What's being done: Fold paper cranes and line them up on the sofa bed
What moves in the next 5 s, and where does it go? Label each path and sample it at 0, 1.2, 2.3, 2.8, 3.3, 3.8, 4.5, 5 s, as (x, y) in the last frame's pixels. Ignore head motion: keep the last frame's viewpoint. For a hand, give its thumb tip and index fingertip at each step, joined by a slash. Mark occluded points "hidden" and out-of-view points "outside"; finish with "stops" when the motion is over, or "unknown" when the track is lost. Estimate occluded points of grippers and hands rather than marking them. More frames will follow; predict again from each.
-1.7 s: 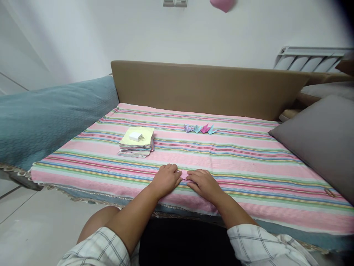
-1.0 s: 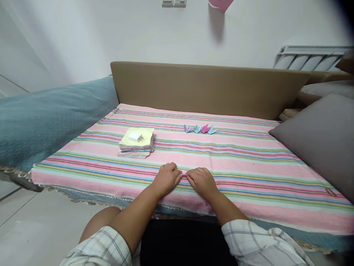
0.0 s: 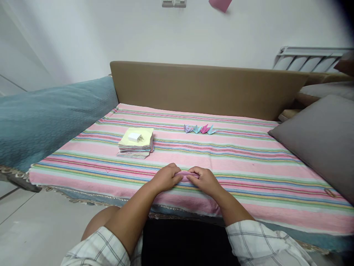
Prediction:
left hand: (181, 176)/(180, 178) (184, 186)/(186, 184) (182, 186)/(179, 180) (182, 183)/(183, 180) (183, 181)/(182, 180) (184, 179)/(180, 179) (182, 176)/(180, 177) (181, 176)/(179, 177)
right hand: (189, 176)/(187, 176) (188, 172)/(189, 172) (191, 181)/(185, 180) (190, 181)/(185, 180) (189, 182)/(187, 182) (189, 180)/(189, 183) (190, 177)/(191, 182) (189, 177)/(191, 180)

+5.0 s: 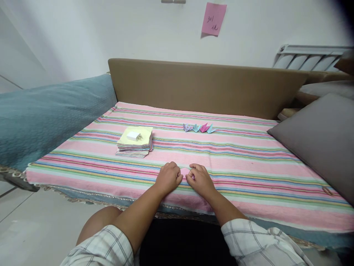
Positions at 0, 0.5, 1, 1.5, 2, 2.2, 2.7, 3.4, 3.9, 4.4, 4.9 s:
left hand: (181, 175)/(179, 176) (182, 175)/(185, 176) (181, 174)/(186, 174) (181, 175)/(186, 174) (180, 174)/(186, 174) (181, 175)/(186, 174) (180, 177)/(185, 179) (169, 175)/(172, 180) (181, 185)/(186, 178) (179, 183)/(180, 179) (185, 191)/(189, 180)
right hand: (188, 176)/(190, 179) (189, 176)/(189, 175) (199, 178)/(191, 177) (196, 182)/(185, 178) (201, 180)/(194, 180) (197, 186)/(186, 179) stops

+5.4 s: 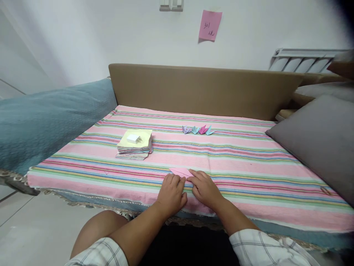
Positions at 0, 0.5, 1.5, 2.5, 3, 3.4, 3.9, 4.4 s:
left hand: (184, 193)/(187, 179) (181, 181)/(182, 175) (179, 177)/(182, 173) (181, 175)/(181, 178) (179, 176)/(183, 175) (178, 179)/(183, 179) (181, 176)/(179, 180) (180, 176)/(178, 179)
right hand: (196, 186)/(187, 180) (185, 186)/(185, 180) (188, 180)/(185, 180) (188, 179)/(185, 179) (187, 182)/(185, 179) (186, 179)/(185, 181) (188, 176)/(188, 181) (187, 176)/(187, 180)

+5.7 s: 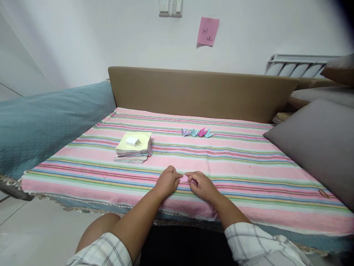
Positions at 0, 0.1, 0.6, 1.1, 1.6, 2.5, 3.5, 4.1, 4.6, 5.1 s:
left hand: (179, 179)/(184, 176) (179, 179)/(184, 175) (179, 179)/(183, 176) (179, 179)/(184, 176) (183, 179)/(184, 177) (182, 178)/(182, 180) (182, 178)/(181, 182) (179, 179)/(180, 176) (171, 178)/(176, 174) (179, 187)/(186, 182)
right hand: (193, 184)/(188, 184) (193, 184)/(188, 183) (193, 185)/(184, 183) (197, 186)/(188, 185) (197, 186)/(186, 184) (195, 185)/(187, 186) (185, 180)/(181, 175) stops

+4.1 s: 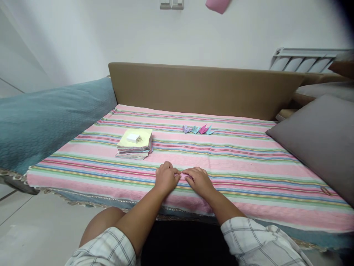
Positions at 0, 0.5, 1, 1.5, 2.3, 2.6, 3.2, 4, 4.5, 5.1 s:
left hand: (180, 175)/(181, 173) (172, 175)/(177, 170) (180, 183)/(187, 178) (176, 179)/(175, 181) (181, 176)/(183, 173) stops
right hand: (186, 177)/(181, 173) (186, 177)/(182, 173) (186, 177)/(182, 172) (186, 177)/(182, 173) (186, 177)/(182, 175) (187, 178)/(181, 177) (196, 177)/(193, 181) (189, 181)/(186, 178) (184, 176)/(182, 175) (188, 175)/(185, 172)

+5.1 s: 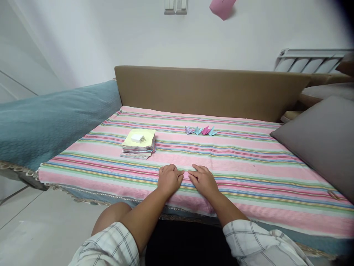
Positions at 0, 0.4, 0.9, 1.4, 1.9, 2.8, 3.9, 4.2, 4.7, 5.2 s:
right hand: (190, 175)/(187, 172) (196, 175)/(191, 173) (200, 181)/(195, 179) (189, 177)/(182, 172) (187, 176)/(184, 175) (188, 176)/(185, 171) (187, 175)/(185, 175) (187, 175)/(184, 170) (187, 174)/(185, 175) (187, 175)/(185, 172)

